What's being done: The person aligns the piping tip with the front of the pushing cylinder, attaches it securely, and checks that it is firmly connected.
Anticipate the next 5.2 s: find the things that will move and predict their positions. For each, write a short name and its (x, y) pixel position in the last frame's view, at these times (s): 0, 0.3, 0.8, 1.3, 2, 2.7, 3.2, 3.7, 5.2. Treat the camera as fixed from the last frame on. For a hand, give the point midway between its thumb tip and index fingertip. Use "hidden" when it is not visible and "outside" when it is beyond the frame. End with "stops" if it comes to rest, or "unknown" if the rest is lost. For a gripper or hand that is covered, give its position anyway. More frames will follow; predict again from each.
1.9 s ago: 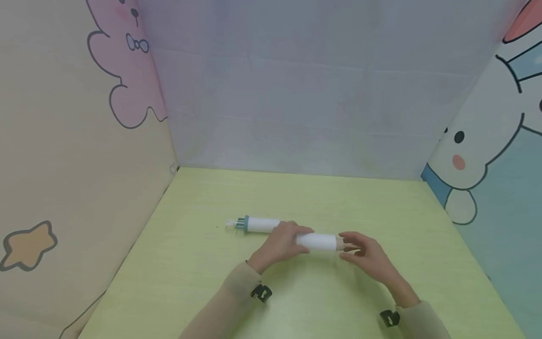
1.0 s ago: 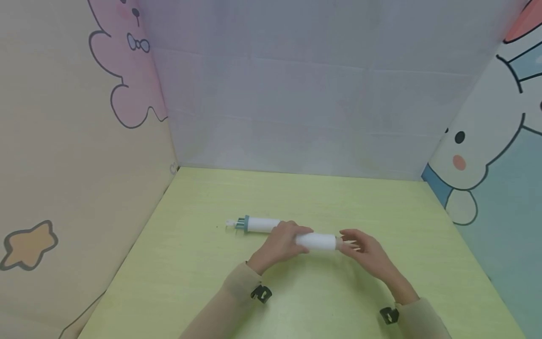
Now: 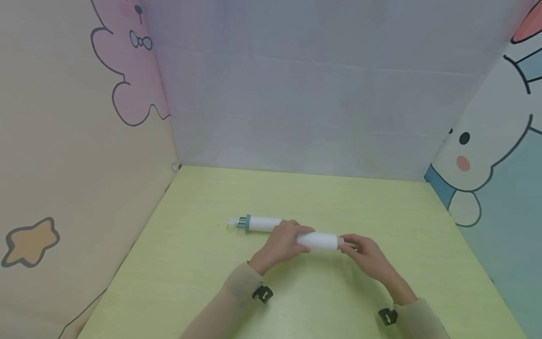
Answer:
white piping cylinder with beige plunger cap: (312, 241) (312, 241) (314, 242) (318, 242) (330, 238) (340, 231) stops
beige piping tip: (343, 243) (343, 244) (345, 246) (349, 245) (362, 241) (370, 237) stops
left hand: (311, 241) (311, 241) (313, 243) (317, 242) (315, 237) (311, 230) (316, 230) (321, 236) (320, 238)
right hand: (336, 243) (336, 243) (339, 246) (342, 245) (355, 239) (365, 234) stops

